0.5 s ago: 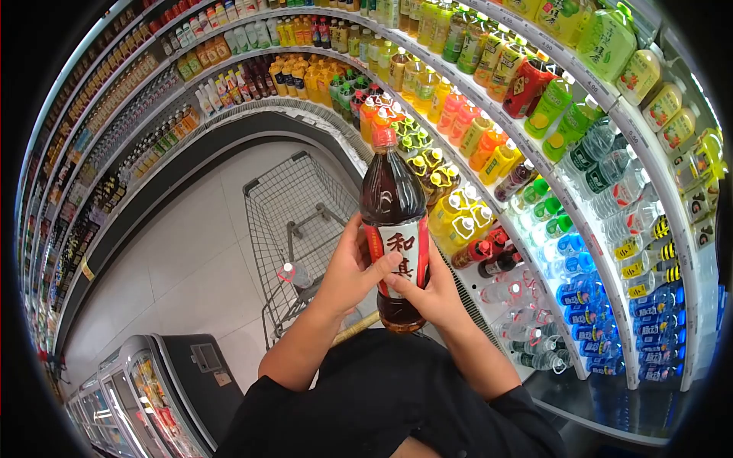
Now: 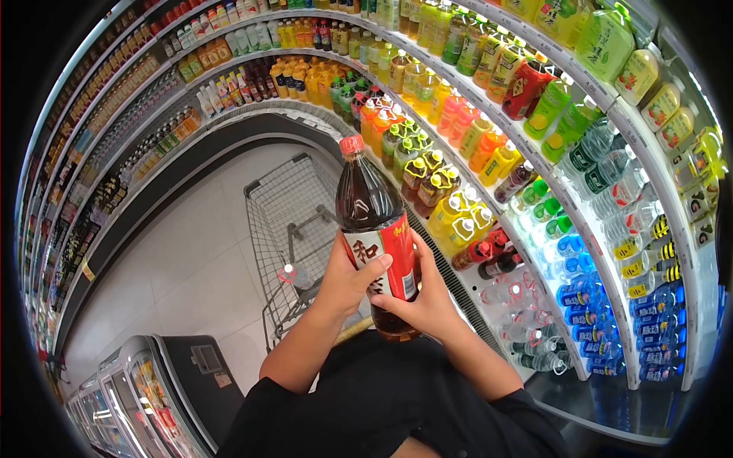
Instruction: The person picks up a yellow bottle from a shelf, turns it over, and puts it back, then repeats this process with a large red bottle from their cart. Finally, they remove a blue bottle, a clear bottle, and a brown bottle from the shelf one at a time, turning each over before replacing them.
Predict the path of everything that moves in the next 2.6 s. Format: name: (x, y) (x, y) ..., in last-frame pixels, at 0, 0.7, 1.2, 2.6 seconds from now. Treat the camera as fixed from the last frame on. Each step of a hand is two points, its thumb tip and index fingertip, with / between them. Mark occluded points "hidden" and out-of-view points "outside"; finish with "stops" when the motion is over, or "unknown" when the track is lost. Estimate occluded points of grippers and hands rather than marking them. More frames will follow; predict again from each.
large dark tea bottle with red label: (376, 242) (376, 248) (390, 230) (411, 237)
left hand: (390, 257)/(373, 220) (376, 280)/(374, 227) (390, 253)/(365, 211) (413, 277)/(377, 218)
right hand: (374, 303)/(413, 231) (394, 327)/(406, 232) (381, 294)/(429, 218) (423, 289)/(423, 232)

